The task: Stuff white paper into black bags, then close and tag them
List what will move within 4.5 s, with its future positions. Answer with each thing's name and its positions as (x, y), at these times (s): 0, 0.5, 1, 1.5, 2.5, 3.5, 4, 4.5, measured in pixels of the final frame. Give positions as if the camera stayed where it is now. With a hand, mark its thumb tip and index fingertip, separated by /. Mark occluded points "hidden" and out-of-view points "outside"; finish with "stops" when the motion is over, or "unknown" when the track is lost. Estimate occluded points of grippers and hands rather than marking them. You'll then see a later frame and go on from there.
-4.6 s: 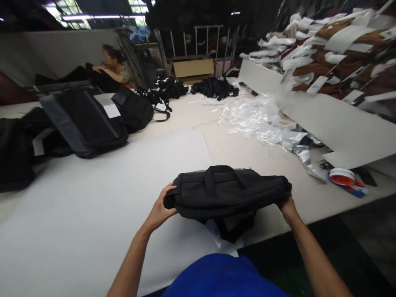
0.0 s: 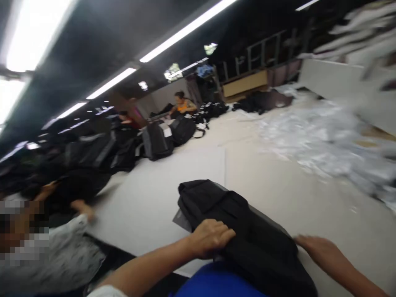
black fabric bag with handles: (244, 235) (238, 226) (243, 220) (249, 226) (257, 231) (247, 207) (239, 204) (239, 199)
left hand: (225, 245)/(232, 237) (217, 229)/(238, 232) (228, 225)/(245, 227) (246, 241)/(279, 243) (291, 229)/(289, 206) (299, 194)/(299, 179) (298, 209)/(302, 197) (296, 194)/(295, 182)
right hand: (304, 242)/(290, 248) (319, 269)/(311, 270) (311, 252)/(308, 255) (307, 255)/(302, 254) (311, 229)/(311, 234) (316, 279)/(310, 283) (296, 237)/(289, 224) (298, 226)/(294, 225)

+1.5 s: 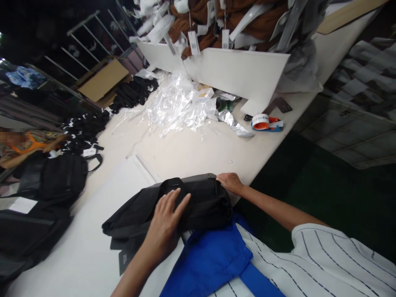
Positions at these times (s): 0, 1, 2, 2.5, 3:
black fabric bag with handles: (170, 210) (173, 209) (162, 197) (166, 196) (164, 192)
left hand: (178, 221)/(191, 198) (187, 184)/(183, 168) (183, 155)/(178, 144) (192, 162)/(191, 153) (187, 154)/(184, 146)
right hand: (217, 178)/(217, 180) (208, 165)/(211, 167) (221, 189)/(222, 193) (209, 174)/(203, 171) (206, 168)/(205, 169)

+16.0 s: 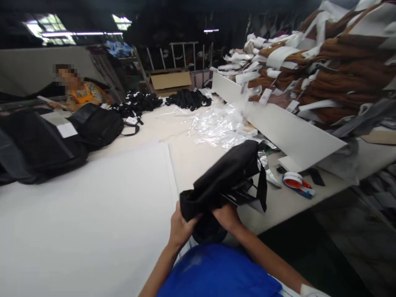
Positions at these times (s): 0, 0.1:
left hand: (199, 211)/(188, 196) (189, 197)/(182, 190)

